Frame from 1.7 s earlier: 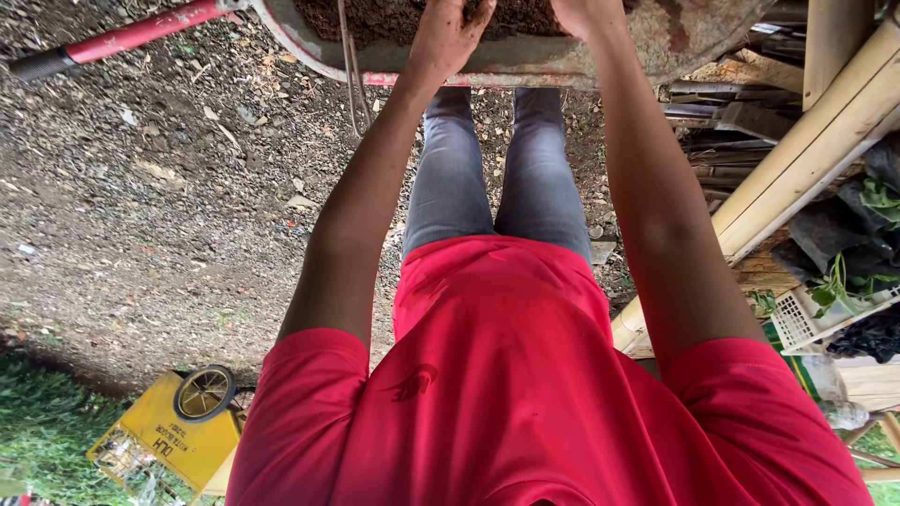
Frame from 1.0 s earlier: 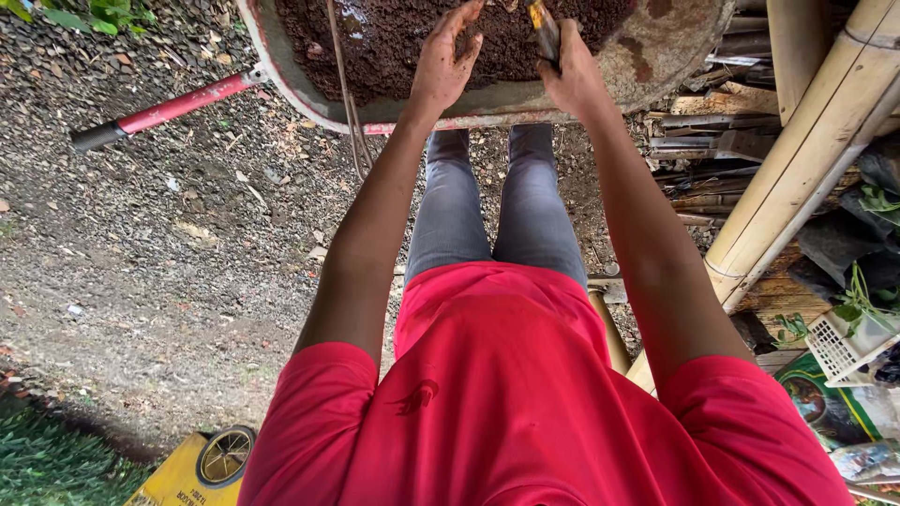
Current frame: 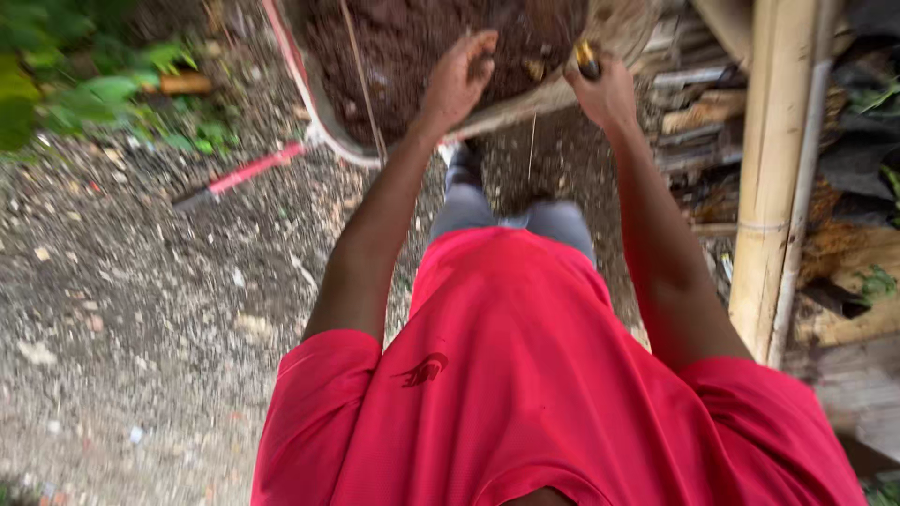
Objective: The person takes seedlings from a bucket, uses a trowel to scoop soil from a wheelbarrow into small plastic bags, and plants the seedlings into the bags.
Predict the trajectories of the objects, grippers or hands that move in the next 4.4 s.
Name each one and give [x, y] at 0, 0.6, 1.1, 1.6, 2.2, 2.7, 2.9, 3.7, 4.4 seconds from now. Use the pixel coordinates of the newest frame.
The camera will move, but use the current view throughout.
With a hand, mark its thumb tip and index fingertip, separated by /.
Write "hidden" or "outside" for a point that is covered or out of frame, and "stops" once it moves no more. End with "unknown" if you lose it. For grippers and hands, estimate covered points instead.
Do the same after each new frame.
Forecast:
metal trowel with yellow and black handle: [581, 42] [777, 101] outside [842, 469] outside outside outside outside outside
left hand: [494, 64]/[493, 36] [693, 122]/[722, 99] [786, 245]/[827, 231] [807, 401]/[835, 407] outside outside outside outside outside
right hand: [572, 77]/[584, 89] [720, 168]/[712, 181] [797, 302]/[785, 304] [767, 452]/[743, 446] outside outside outside outside outside

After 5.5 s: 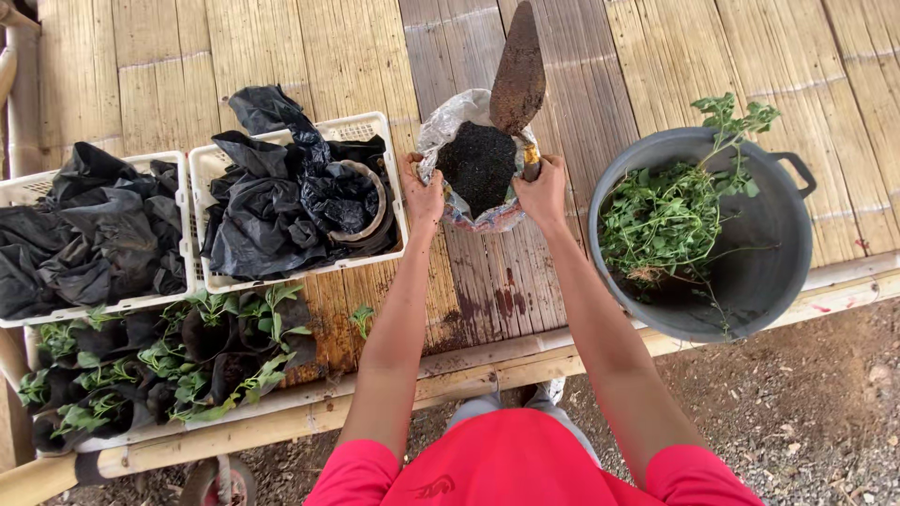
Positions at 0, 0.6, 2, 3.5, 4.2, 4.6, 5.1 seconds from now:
metal trowel with yellow and black handle: [516, 96] [564, 185] [571, 316] [533, 290] [552, 315] [548, 323] [462, 391]
printed plastic sack of black soil: [477, 162] [512, 250] [537, 289] [528, 271] [516, 277] [518, 289] [523, 301]
left hand: [437, 171]/[417, 154] [472, 256]/[453, 241] [511, 324]/[512, 305] [507, 312]/[507, 295] [521, 330]/[520, 314] [526, 340]/[518, 322] [457, 421]/[439, 410]
right hand: [518, 179]/[531, 178] [563, 266]/[575, 259] [620, 322]/[634, 316] [572, 303]/[574, 299] [600, 327]/[596, 321] [590, 339]/[591, 324] [507, 400]/[496, 378]

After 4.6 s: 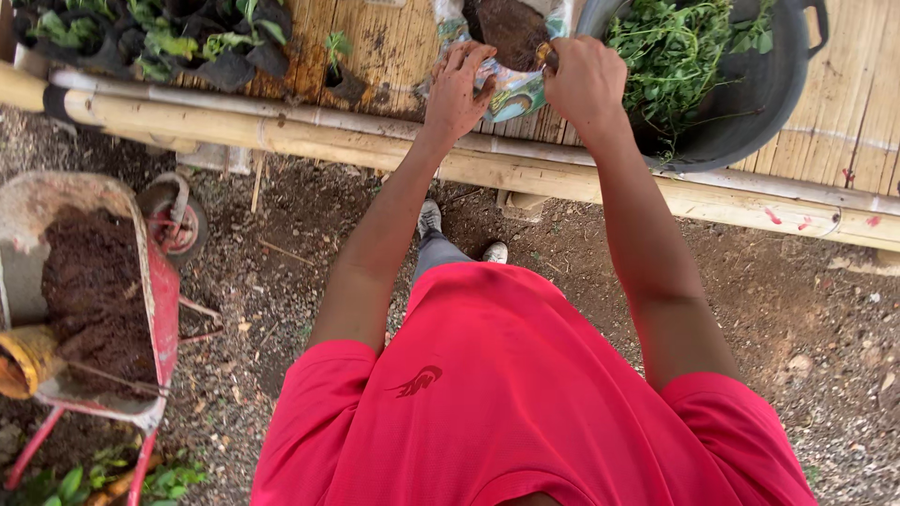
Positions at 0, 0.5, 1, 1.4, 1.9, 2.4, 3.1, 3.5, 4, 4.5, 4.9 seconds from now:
metal trowel with yellow and black handle: [516, 35] [413, 74] [332, 145] [333, 140] [331, 135] [341, 141] [337, 128] [330, 126] [322, 72] [315, 64] [319, 71]
printed plastic sack of black soil: [503, 49] [495, 69] stops
small black polybag with seedling: [342, 79] [342, 79] [342, 79] [342, 79] [342, 79] [342, 79] [342, 79] [342, 79] [326, 109] [350, 113] [364, 109]
left hand: [491, 78]/[490, 52] [400, 127]/[387, 98] [322, 193]/[306, 173] [328, 187]/[311, 164] [316, 162]/[303, 133] [331, 156]/[322, 126] [328, 154]/[323, 127] [323, 152]/[317, 125] [305, 124]/[292, 94] [318, 119]/[305, 83] [322, 127]/[310, 93]
right hand: [549, 68]/[556, 52] [452, 105]/[449, 76] [376, 172]/[366, 142] [371, 169]/[366, 142] [363, 164]/[356, 136] [367, 163]/[366, 148] [358, 143]/[362, 141] [355, 136]/[363, 137] [354, 116]/[356, 91] [343, 114]/[347, 88] [348, 119]/[352, 95]

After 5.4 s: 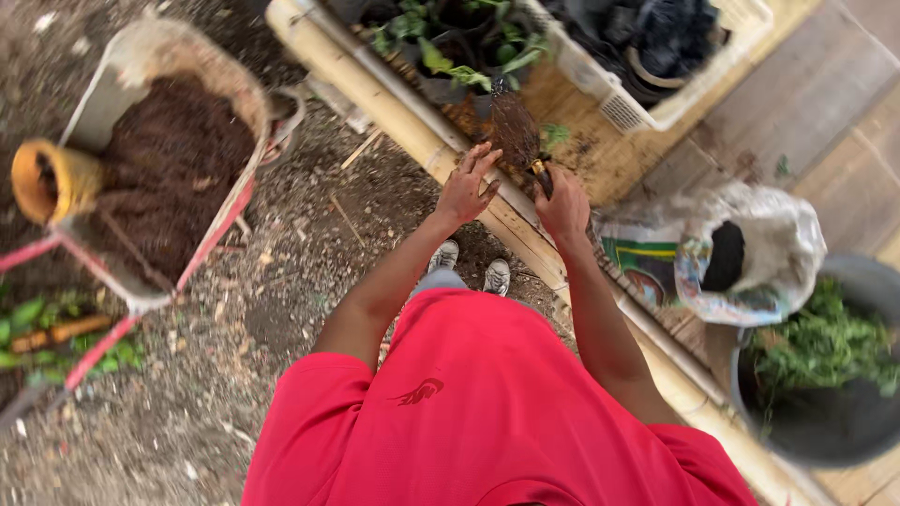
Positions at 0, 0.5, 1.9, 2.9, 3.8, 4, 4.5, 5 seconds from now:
metal trowel with yellow and black handle: [519, 139] [345, 175] [123, 207] [180, 209] [241, 202] stops
left hand: [498, 180]/[498, 148] [353, 231]/[328, 210] [129, 254]/[97, 246] [159, 255]/[135, 243] [179, 179]/[160, 151] [233, 159]/[223, 129] [397, 198]/[416, 176] [512, 234]/[536, 221]
right hand: [536, 184]/[547, 161] [382, 204]/[370, 181] [137, 218]/[124, 201] [198, 232]/[186, 209] [182, 161]/[168, 123] [248, 149]/[250, 111] [415, 234]/[447, 218] [528, 271]/[565, 269]

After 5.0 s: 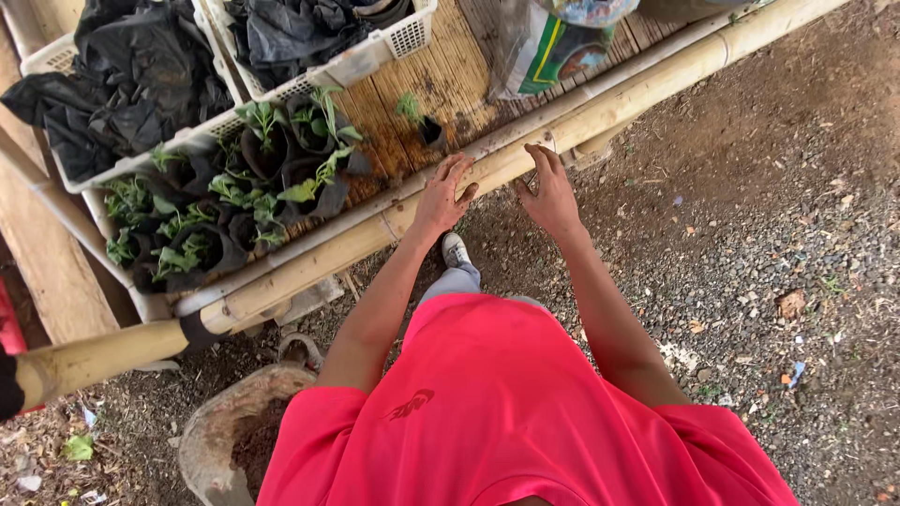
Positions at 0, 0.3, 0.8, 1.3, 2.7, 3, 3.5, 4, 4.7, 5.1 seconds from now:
small black polybag with seedling: [426, 129] [426, 129] [496, 155] [506, 148] [457, 111] [455, 112] [450, 102] stops
left hand: [475, 189]/[470, 160] [486, 141]/[481, 118] [498, 132]/[484, 121] [499, 130]/[492, 130] [448, 102]/[443, 110] [445, 109]/[435, 118] [445, 102]/[429, 117] [453, 84]/[447, 89] [572, 107]/[559, 82] [634, 130]/[629, 103]
right hand: [517, 183]/[527, 143] [535, 132]/[541, 95] [520, 121]/[514, 97] [519, 121]/[523, 116] [462, 88]/[465, 84] [462, 87]/[463, 87] [455, 86]/[458, 82] [474, 76]/[478, 72] [616, 78]/[606, 45] [703, 105]/[709, 60]

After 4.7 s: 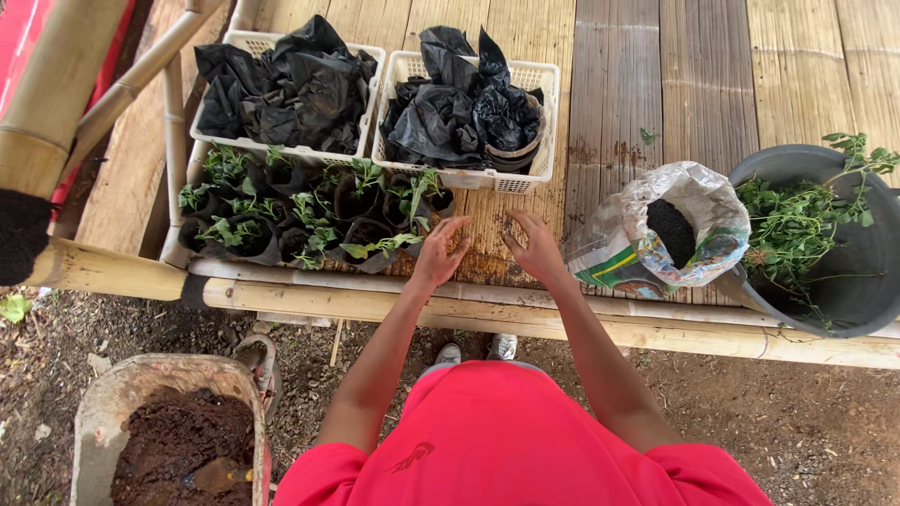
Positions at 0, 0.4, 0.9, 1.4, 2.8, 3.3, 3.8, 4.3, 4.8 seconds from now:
printed plastic sack of black soil: [667, 232] [667, 232] [667, 232] [667, 232] [671, 237] [678, 248] [677, 200] [659, 173] [682, 145]
left hand: [469, 238]/[470, 216] [506, 279]/[512, 258] [612, 351]/[630, 337] [698, 441]/[721, 431] [694, 281]/[698, 256] [670, 246]/[647, 218] [647, 199]/[619, 175] [630, 181]/[593, 163] [631, 192]/[602, 170]
right hand: [507, 235]/[510, 210] [559, 289]/[573, 260] [669, 411]/[704, 399] [725, 502]/[763, 505] [758, 277]/[785, 242] [758, 257]/[766, 235] [760, 198]/[767, 172] [702, 184]/[727, 158] [708, 203]/[720, 186]

